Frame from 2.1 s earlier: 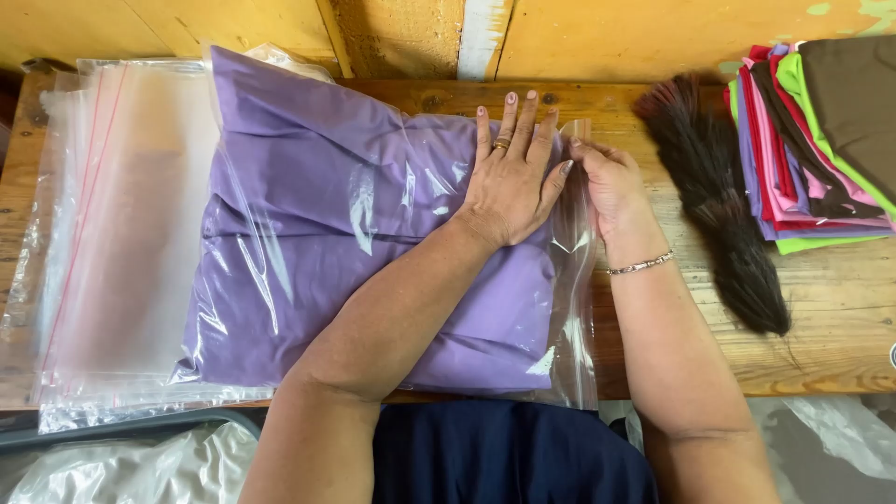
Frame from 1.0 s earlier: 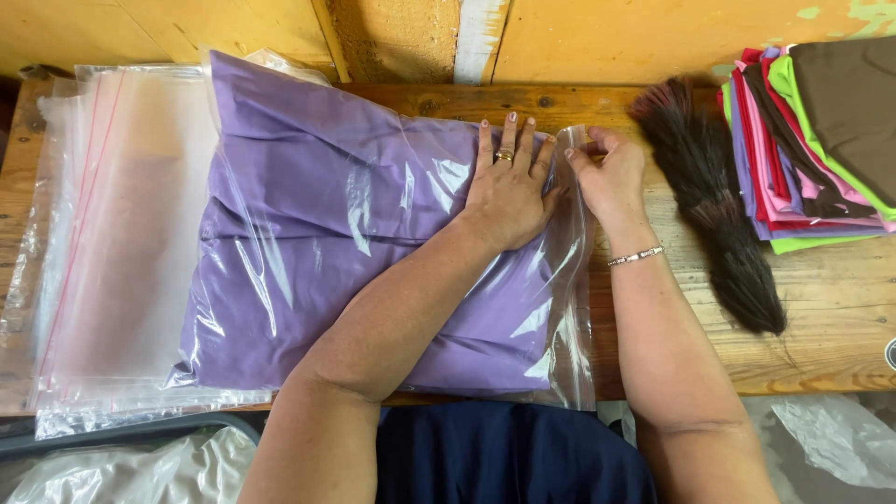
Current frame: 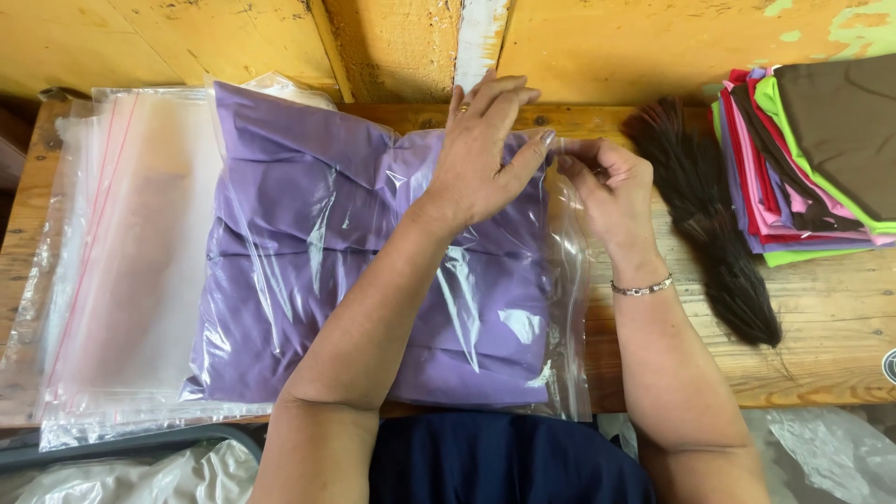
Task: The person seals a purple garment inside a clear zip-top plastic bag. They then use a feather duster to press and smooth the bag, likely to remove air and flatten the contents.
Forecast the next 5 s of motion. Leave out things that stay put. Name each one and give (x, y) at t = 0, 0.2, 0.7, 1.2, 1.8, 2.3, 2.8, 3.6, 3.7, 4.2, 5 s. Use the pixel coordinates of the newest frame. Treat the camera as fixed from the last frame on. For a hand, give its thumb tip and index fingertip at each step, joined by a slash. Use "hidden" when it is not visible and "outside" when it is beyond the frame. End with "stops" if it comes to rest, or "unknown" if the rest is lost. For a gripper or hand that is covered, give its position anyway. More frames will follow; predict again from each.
left hand: (543, 137)/(537, 100) (562, 160)/(568, 142) (545, 148)/(548, 148) (553, 156)/(554, 150) (556, 167)/(555, 162) (558, 165)/(553, 163) (557, 163)/(557, 162) (559, 168)/(558, 167) stops
right hand: (559, 160)/(556, 151) (557, 173)/(559, 170) (553, 197)/(572, 193) (559, 191)/(567, 180) (570, 186)/(574, 178) (565, 186)/(567, 181) (559, 184)/(566, 178) (564, 176)/(570, 173) (565, 175)/(572, 170) (559, 177)/(576, 168) (561, 175)/(564, 173)

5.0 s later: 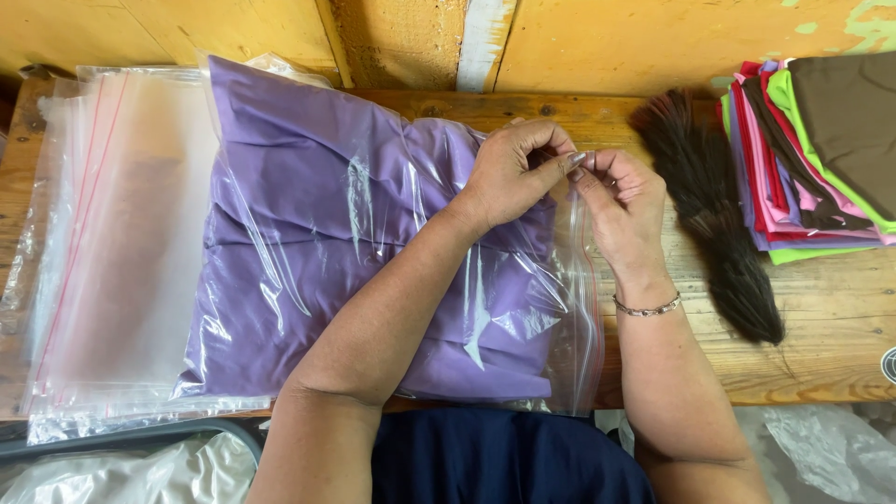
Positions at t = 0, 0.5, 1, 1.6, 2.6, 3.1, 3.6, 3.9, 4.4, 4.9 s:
left hand: (574, 158)/(570, 163) (576, 157)/(572, 157) (563, 166)/(564, 162) (563, 170)/(561, 158) (571, 157)/(561, 160) (579, 155)/(573, 149) (574, 157)/(570, 160) (573, 161)/(566, 162) (555, 121)/(539, 139) (559, 152)/(548, 138)
right hand: (570, 166)/(573, 165) (569, 158)/(573, 159) (558, 174)/(565, 169) (556, 178)/(563, 175) (560, 179)/(561, 173) (564, 175)/(567, 173) (567, 171)/(569, 172) (565, 173)/(567, 174) (559, 196)/(560, 203) (559, 201)/(563, 204)

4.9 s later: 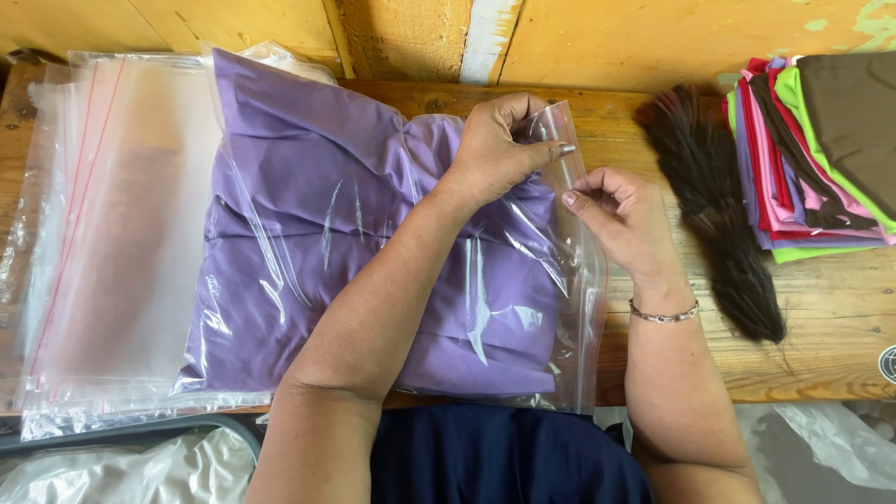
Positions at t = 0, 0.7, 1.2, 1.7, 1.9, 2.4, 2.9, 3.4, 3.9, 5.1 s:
left hand: (566, 148)/(556, 133) (561, 166)/(556, 98) (558, 151)/(538, 84) (546, 143)/(530, 78) (545, 140)/(526, 76) (546, 144)/(534, 76) (561, 163)/(562, 101) (528, 121)/(511, 68) (549, 118)/(533, 57) (557, 197)/(567, 167)
right hand: (565, 197)/(569, 200) (567, 200)/(569, 202) (566, 201)/(566, 205) (561, 199)/(562, 191) (567, 200)/(566, 201) (559, 206)/(563, 197) (565, 195)/(559, 198) (559, 234)/(584, 255) (568, 225)/(586, 239) (585, 202)/(581, 203)

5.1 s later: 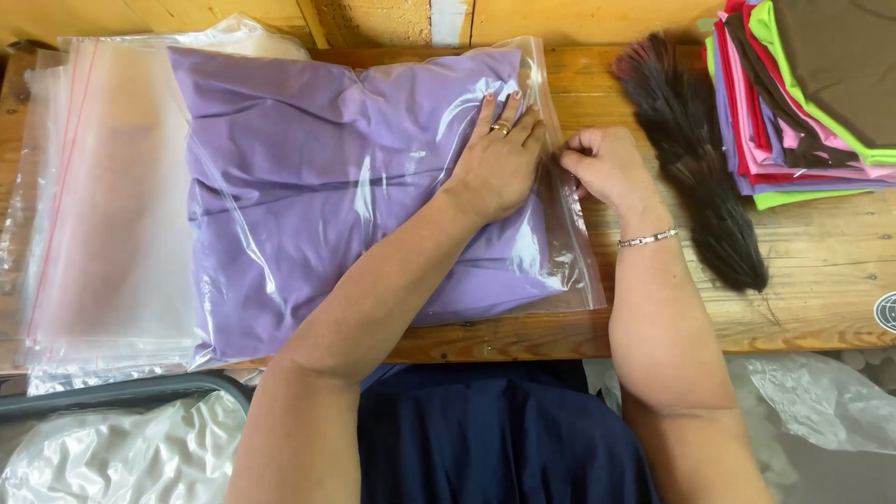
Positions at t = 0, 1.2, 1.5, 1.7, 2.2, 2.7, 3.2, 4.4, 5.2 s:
right hand: (562, 159)/(559, 160) (559, 175)/(566, 176) (562, 181)/(558, 191) (556, 183)/(569, 204) (557, 190)/(562, 200) (557, 190)/(559, 194) (563, 189)/(561, 198) (552, 156)/(552, 166) (557, 150)/(554, 159)

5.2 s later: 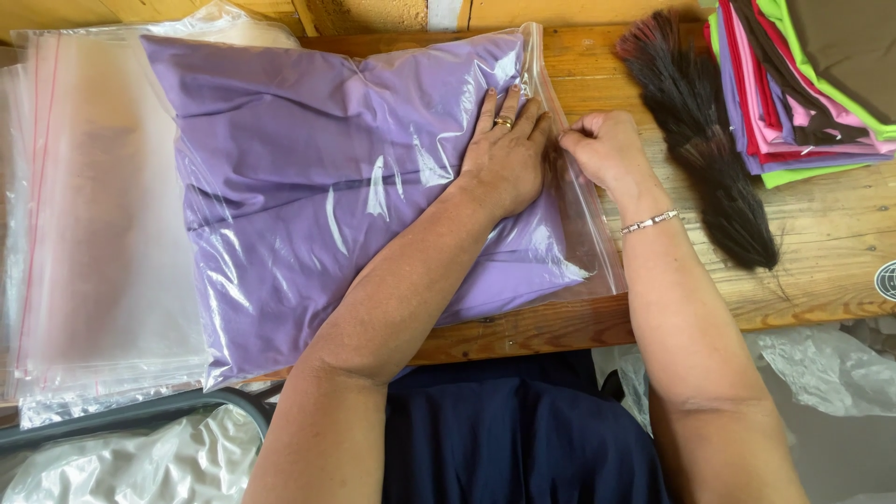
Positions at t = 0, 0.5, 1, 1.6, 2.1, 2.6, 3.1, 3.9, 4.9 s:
left hand: (545, 147)/(548, 114) (539, 144)/(549, 113) (542, 146)/(546, 108) (540, 146)/(544, 109) (576, 141)/(544, 110) (570, 155)/(544, 103) (570, 156)/(545, 103) (576, 166)/(545, 104) (576, 165)/(545, 103)
right hand: (563, 137)/(560, 147) (558, 131)/(575, 147) (569, 171)/(590, 190) (587, 226)/(591, 238) (571, 193)/(573, 209) (579, 224)/(586, 244) (582, 214)/(580, 228) (576, 196)/(581, 211) (604, 279)/(602, 295)

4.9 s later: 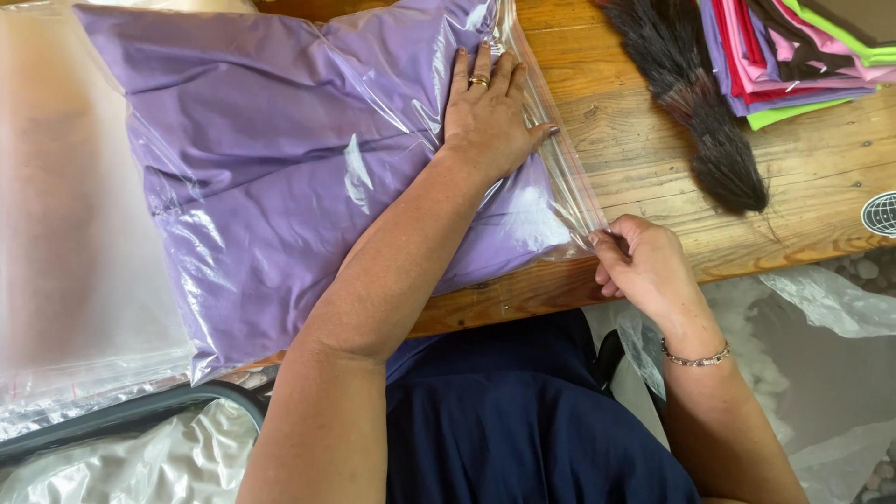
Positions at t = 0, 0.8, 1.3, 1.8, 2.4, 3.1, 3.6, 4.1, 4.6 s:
left hand: (558, 123)/(522, 61) (558, 123)/(520, 62) (557, 122)/(521, 62) (557, 123)/(521, 63) (554, 121)/(521, 63) (538, 112)/(527, 71) (535, 102)/(527, 69) stops
right hand: (594, 238)/(593, 255) (594, 246)/(597, 265) (589, 219)/(591, 238) (562, 155)/(558, 171) (562, 175)/(582, 201) (580, 237)/(591, 266) (544, 101)/(557, 114) (561, 181)/(564, 199) (588, 257)/(596, 278)

